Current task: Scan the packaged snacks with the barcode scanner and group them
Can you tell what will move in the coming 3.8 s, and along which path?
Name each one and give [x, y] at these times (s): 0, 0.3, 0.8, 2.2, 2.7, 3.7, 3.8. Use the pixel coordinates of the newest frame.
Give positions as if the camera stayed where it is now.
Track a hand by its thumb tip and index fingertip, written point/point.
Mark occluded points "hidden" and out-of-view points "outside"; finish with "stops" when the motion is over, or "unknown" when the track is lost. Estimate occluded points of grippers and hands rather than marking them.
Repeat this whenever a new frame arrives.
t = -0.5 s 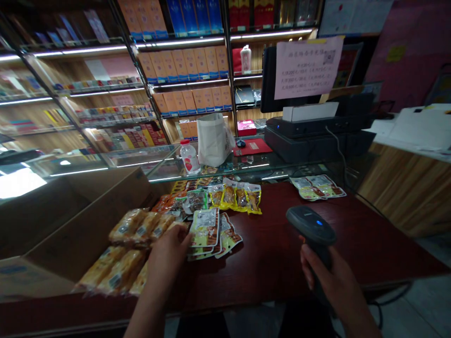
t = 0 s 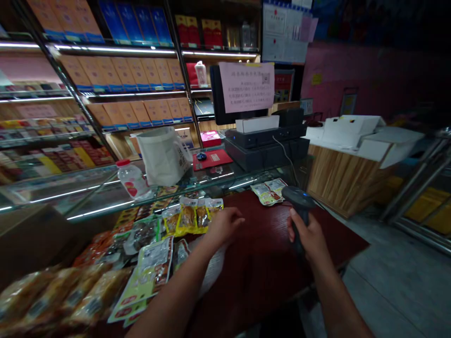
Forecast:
black handheld barcode scanner: [299, 206] [299, 206] [298, 206] [264, 240] [257, 244] [295, 255] [294, 253]
green and white snack pouch: [263, 192] [263, 192] [260, 190] [230, 219] [232, 219] [160, 244] [144, 262]
left hand: [241, 220]/[241, 221] [258, 201]/[258, 201] [257, 198]/[254, 199] [223, 234]/[222, 237] [222, 234]/[223, 237] [146, 262]/[144, 265] [130, 273]/[126, 278]
right hand: [289, 210]/[290, 220] [290, 209]/[291, 220] [290, 207]/[290, 219] [256, 255]/[256, 262] [249, 262]/[251, 267] [284, 269]/[283, 275] [284, 266]/[282, 266]

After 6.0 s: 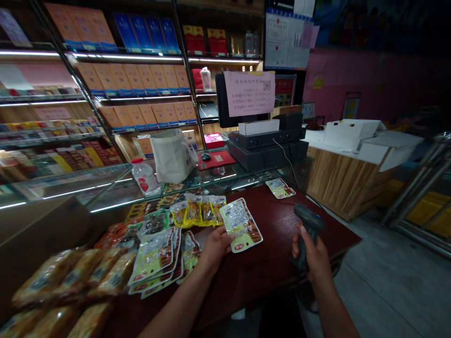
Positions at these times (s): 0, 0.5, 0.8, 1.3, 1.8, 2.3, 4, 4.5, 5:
black handheld barcode scanner: [309, 226] [273, 238] [252, 244] [252, 245] [268, 249] [286, 242] [312, 217] [315, 224] [288, 232]
green and white snack pouch: [240, 224] [233, 228] [230, 226] [231, 225] [214, 224] [152, 256] [151, 251] stops
green and white snack pouch: [280, 189] [280, 189] [280, 189] [280, 189] [280, 189] [280, 189] [272, 185] [245, 218] [225, 220]
left hand: [241, 235]/[237, 230] [229, 240]/[228, 244] [225, 240]/[227, 243] [225, 240]/[228, 243] [206, 239]/[209, 238] [139, 263]/[137, 257] [272, 188]/[268, 189] [245, 226]/[240, 223] [224, 238]/[225, 238]
right hand: [300, 227]/[297, 229] [269, 250]/[266, 264] [248, 259]/[249, 275] [249, 260]/[250, 277] [264, 263]/[265, 278] [281, 248]/[278, 253] [307, 220]/[300, 223] [307, 224]/[302, 228] [286, 236]/[280, 237]

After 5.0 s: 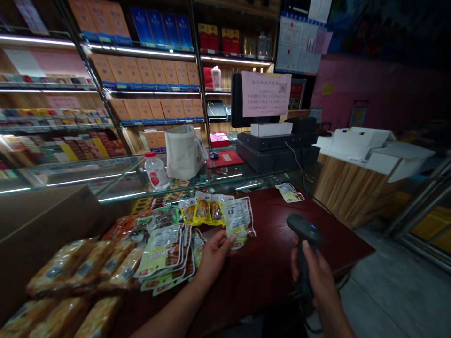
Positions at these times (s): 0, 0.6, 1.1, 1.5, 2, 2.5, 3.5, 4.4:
black handheld barcode scanner: [304, 236] [263, 242] [275, 248] [289, 246] [306, 239] [330, 222] [329, 222] [279, 245]
green and white snack pouch: [239, 220] [237, 222] [232, 217] [167, 238] [157, 248] stops
green and white snack pouch: [290, 192] [290, 192] [290, 192] [290, 192] [290, 192] [290, 192] [279, 202] [236, 230]
left hand: [238, 237]/[238, 238] [234, 239]/[237, 240] [229, 236]/[232, 236] [161, 248]/[153, 249] unknown
right hand: [304, 241]/[295, 241] [262, 255]/[260, 276] [274, 262]/[270, 276] [289, 258]/[279, 260] [304, 243]/[294, 245] [327, 222]/[319, 226] [322, 222]/[315, 227] [283, 258]/[271, 267]

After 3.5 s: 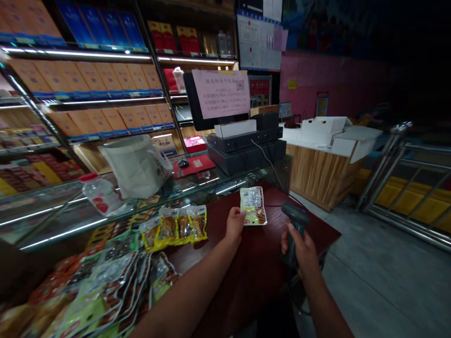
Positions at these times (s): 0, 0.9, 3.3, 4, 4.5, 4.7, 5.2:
black handheld barcode scanner: [296, 222] [234, 270] [265, 241] stops
green and white snack pouch: [252, 206] [198, 253] [96, 308] stops
left hand: [247, 209]/[243, 213] [184, 279]/[188, 281] outside outside outside outside outside
right hand: [288, 223]/[285, 228] [234, 290]/[229, 298] [265, 239]/[261, 247] [268, 235]/[261, 246] [269, 236]/[261, 246] [269, 236]/[261, 247] [268, 240]/[262, 247]

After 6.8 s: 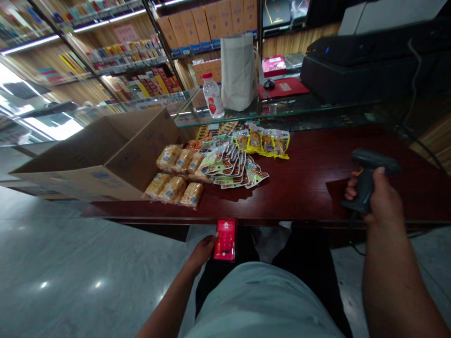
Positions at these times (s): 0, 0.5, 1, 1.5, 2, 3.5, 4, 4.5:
left hand: [220, 234]/[221, 244] [218, 232]/[224, 243] [226, 248]/[222, 247] [222, 245]/[215, 249] [226, 246]/[221, 245] [218, 237]/[218, 242] [211, 253]/[210, 241] [218, 261]/[221, 248]

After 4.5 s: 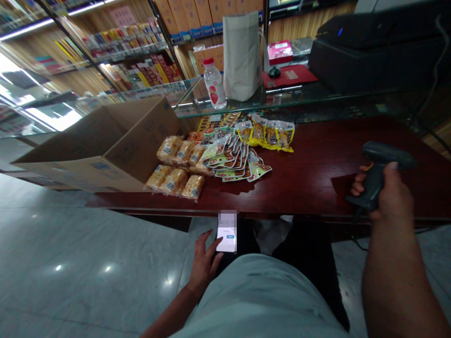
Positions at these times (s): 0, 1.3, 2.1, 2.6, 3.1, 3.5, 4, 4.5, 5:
left hand: [219, 252]/[221, 239] [219, 247]/[220, 233] [226, 225]/[226, 213] [225, 231]/[225, 218] [231, 242]/[233, 228] [219, 233]/[215, 221] [217, 226]/[220, 229] [219, 227]/[222, 228] [220, 229]/[220, 229]

